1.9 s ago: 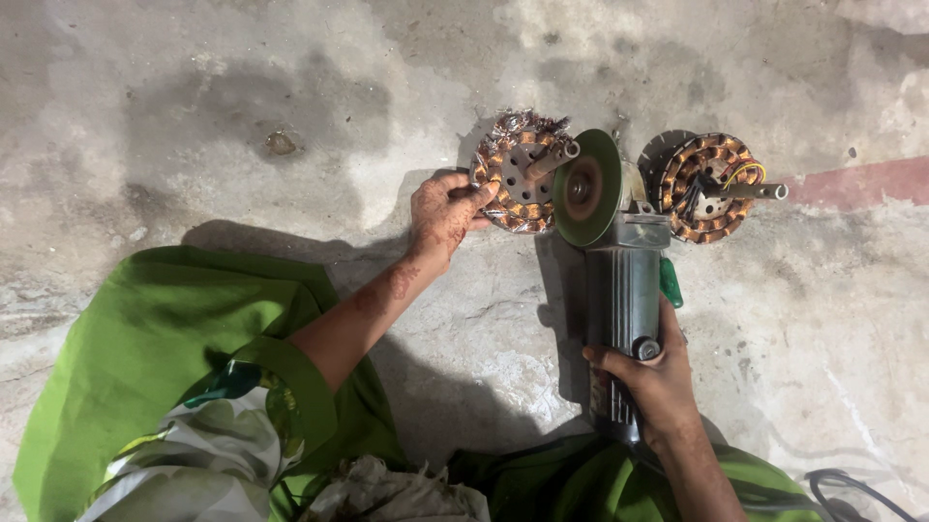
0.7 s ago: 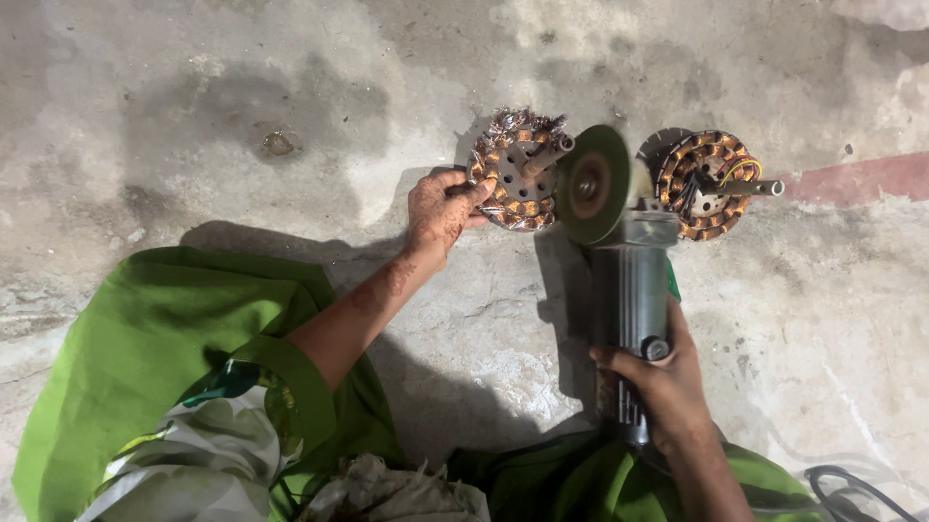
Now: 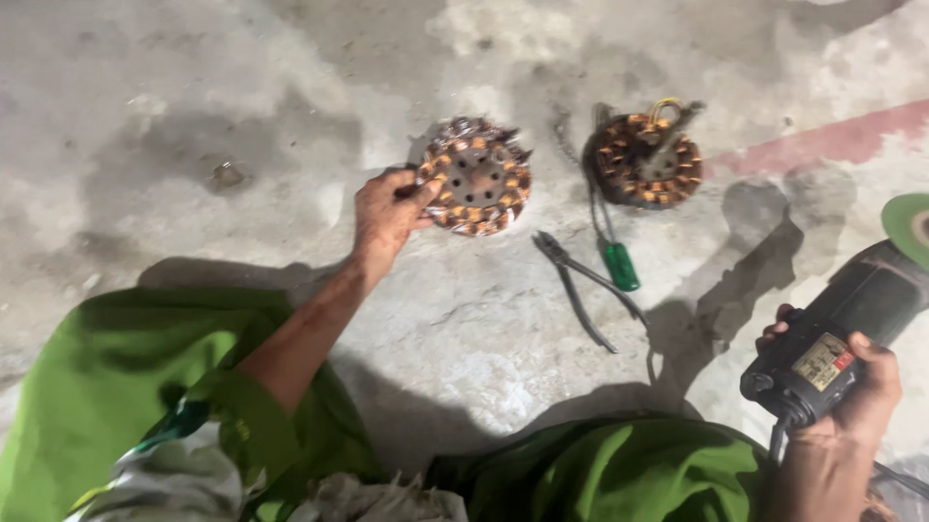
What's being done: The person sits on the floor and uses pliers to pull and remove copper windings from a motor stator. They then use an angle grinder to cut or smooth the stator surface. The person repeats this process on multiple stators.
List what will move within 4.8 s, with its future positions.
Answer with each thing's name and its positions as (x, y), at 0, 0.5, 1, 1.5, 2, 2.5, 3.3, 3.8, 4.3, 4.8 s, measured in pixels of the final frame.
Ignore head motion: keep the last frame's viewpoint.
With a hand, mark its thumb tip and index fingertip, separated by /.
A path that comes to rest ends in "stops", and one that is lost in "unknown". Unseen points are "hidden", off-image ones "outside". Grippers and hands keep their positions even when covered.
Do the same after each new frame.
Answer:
angle grinder with green disc: (859, 309) (795, 301) (803, 296) (765, 292) (794, 307) stops
dark metal pliers: (573, 276) (573, 276) (573, 276) (573, 276) (566, 276) (566, 267) (586, 254) (600, 253) (546, 269) (531, 265)
left hand: (434, 185)/(429, 182) (433, 209)/(440, 174) (680, 326)/(726, 307) (623, 297)/(637, 294) (408, 227)/(409, 202) (439, 201)/(420, 166) (529, 276)/(512, 201) (502, 256)/(505, 245) (437, 204)/(418, 168) (437, 194)/(417, 168)
right hand: (851, 346)/(806, 314) (793, 309)/(744, 282) (770, 295)/(730, 275) (699, 291)/(708, 294) (552, 302)/(571, 267) (576, 305)/(593, 264) (576, 286)/(569, 279) (567, 278)/(577, 261) (529, 294)/(535, 288) (533, 280)/(503, 270)

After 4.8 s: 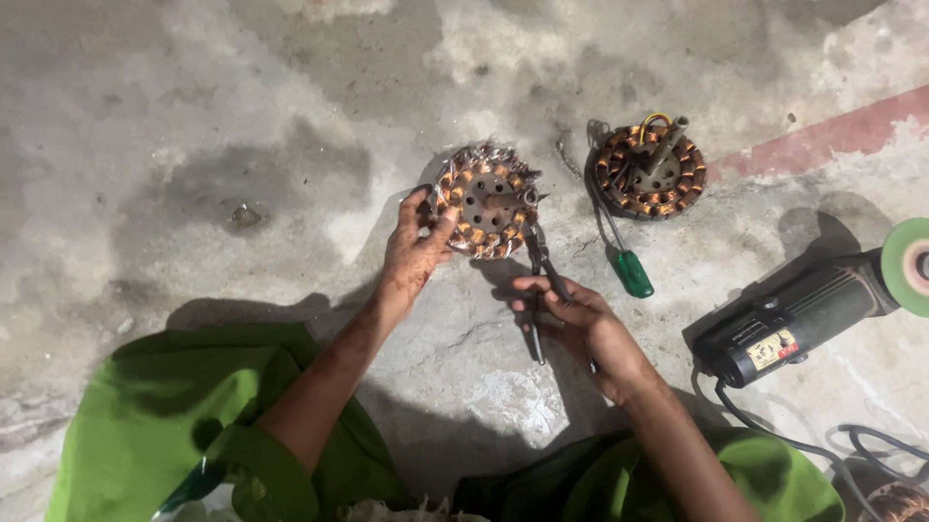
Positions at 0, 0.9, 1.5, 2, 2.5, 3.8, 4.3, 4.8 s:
dark metal pliers: (544, 283) (559, 299) (542, 300) (537, 304) (531, 302) (511, 294) (516, 292) (498, 297)
left hand: (446, 215)/(425, 190) (436, 202)/(424, 185) (452, 222)/(433, 169) (453, 221)/(433, 169) (455, 219)/(435, 166) (448, 216)/(434, 171) stops
right hand: (547, 294)/(517, 285) (563, 313)/(537, 310) (553, 330)/(529, 310) (553, 341)/(525, 313) (554, 318)/(524, 302) (531, 311)/(509, 315) (537, 286)/(526, 303) (521, 308)/(510, 322)

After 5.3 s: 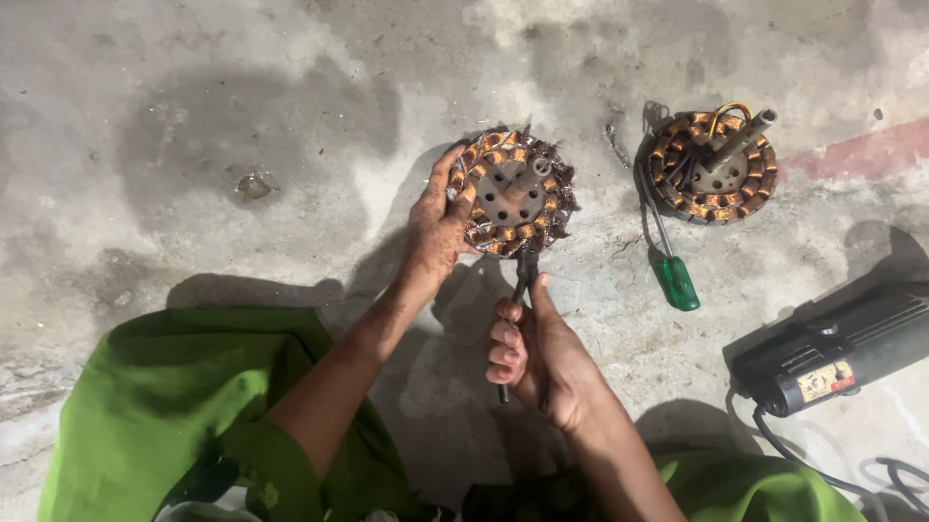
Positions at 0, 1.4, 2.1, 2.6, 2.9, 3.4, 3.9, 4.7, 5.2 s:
angle grinder with green disc: (869, 335) (869, 335) (869, 335) (866, 325) (857, 323) (864, 335) (911, 336) outside outside
dark metal pliers: (524, 304) (527, 303) (606, 336) (609, 306) stops
stator with frayed copper windings: (509, 193) (503, 187) (493, 188) (491, 204) stops
left hand: (468, 191)/(460, 146) (471, 193)/(455, 147) (464, 195)/(443, 158) (441, 182)/(404, 140) (616, 310)/(626, 275) (662, 325)/(677, 276) (703, 321)/(695, 285) (694, 313)/(696, 281) (615, 364)/(643, 318)
right hand: (541, 273)/(512, 316) (517, 326)/(502, 314) (608, 346)/(602, 332) (765, 315)/(843, 341) (749, 287)/(754, 316) (728, 276)/(720, 288) (799, 287)/(760, 269) (831, 288)/(775, 247) (778, 318)/(743, 272)

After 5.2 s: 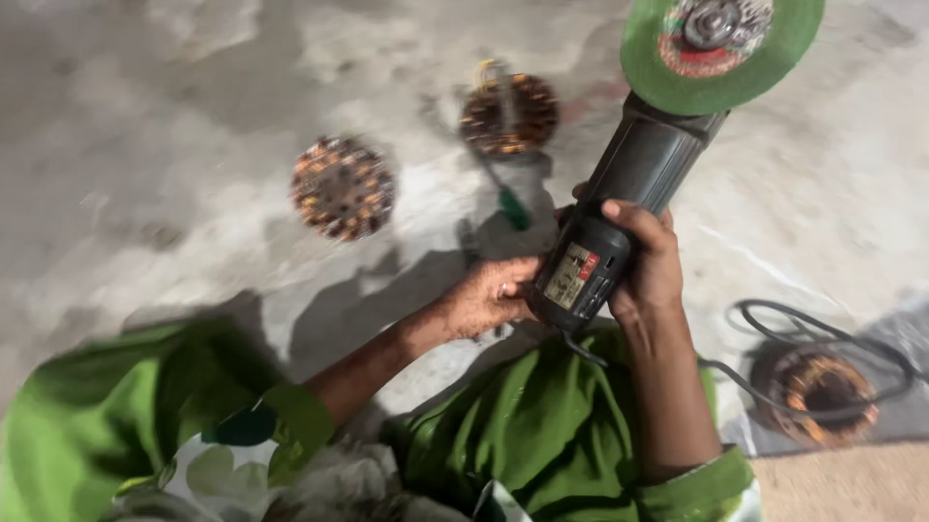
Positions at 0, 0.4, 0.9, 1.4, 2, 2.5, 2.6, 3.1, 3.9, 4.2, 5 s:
angle grinder with green disc: (643, 167) (505, 212) (502, 193) (503, 184) stops
left hand: (541, 309)/(557, 264) (523, 360)/(527, 327) (524, 338)/(532, 296) stops
right hand: (611, 208)/(592, 187) (526, 255)/(534, 223) (542, 237)/(542, 209) (536, 233)/(524, 211) (546, 230)/(527, 222) (544, 227)/(525, 219) (544, 227)/(524, 219) (548, 222)/(525, 218) (549, 222)/(524, 221) stops

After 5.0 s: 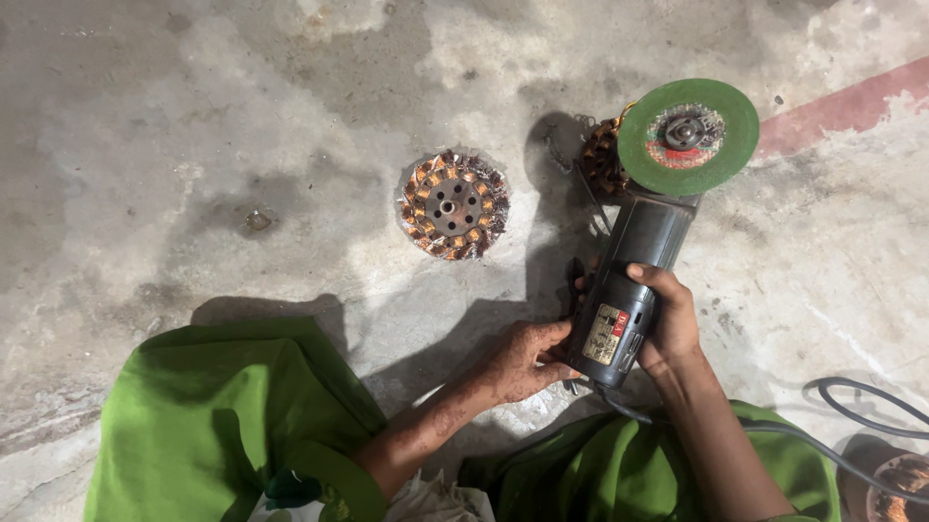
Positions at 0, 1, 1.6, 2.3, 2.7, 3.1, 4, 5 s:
angle grinder with green disc: (649, 242) (644, 241) (656, 243) (618, 280) (609, 282) (595, 279) (589, 273) (586, 273)
stator with frayed copper windings: (453, 206) (453, 206) (453, 206) (468, 203) (468, 199) stops
left hand: (575, 374)/(588, 327) (579, 372)/(589, 333) (582, 371)/(591, 321) (432, 212)/(420, 205) (433, 206)/(437, 209) (443, 205)/(445, 213) stops
right hand: (635, 269)/(597, 262) (631, 268)/(592, 263) (644, 263)/(610, 258) (605, 322)/(618, 286) (597, 325)/(611, 284) (583, 321)/(598, 277) (580, 316)/(601, 270) (579, 317)/(602, 267)

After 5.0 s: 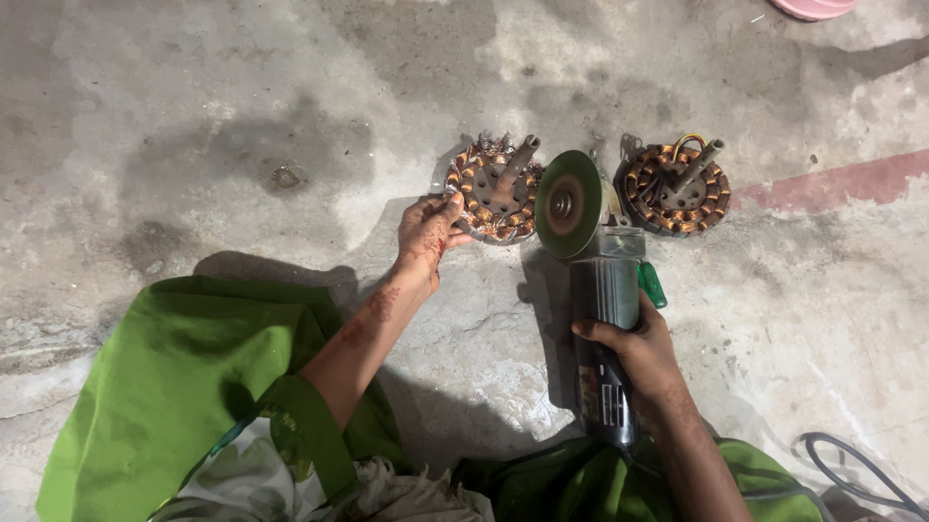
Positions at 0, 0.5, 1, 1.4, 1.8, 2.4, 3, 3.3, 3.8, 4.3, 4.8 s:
angle grinder with green disc: (604, 291) (611, 292) (739, 268) (805, 297) (792, 298) (795, 314) stops
dark metal pliers: (596, 313) (596, 313) (596, 313) (596, 313) (596, 313) (596, 313) (591, 323) (552, 318) (564, 255) (512, 296) (538, 281)
left hand: (459, 195)/(461, 203) (457, 194)/(457, 202) (650, 369)/(640, 289) (692, 370)/(748, 324) (702, 330)/(708, 325) (592, 347)/(606, 336) (447, 208)/(419, 190) (455, 215)/(430, 186) (439, 220)/(417, 189) (432, 219)/(420, 186) (441, 209)/(431, 183)
right hand: (581, 333)/(607, 287) (588, 332)/(606, 293) (735, 292)/(688, 271) (786, 299)/(741, 276) (773, 291)/(729, 271) (668, 296)/(685, 283) (554, 340)/(594, 313) (549, 334)/(552, 312) (538, 313)/(538, 284) (509, 348)/(496, 326) (535, 336)/(521, 310)

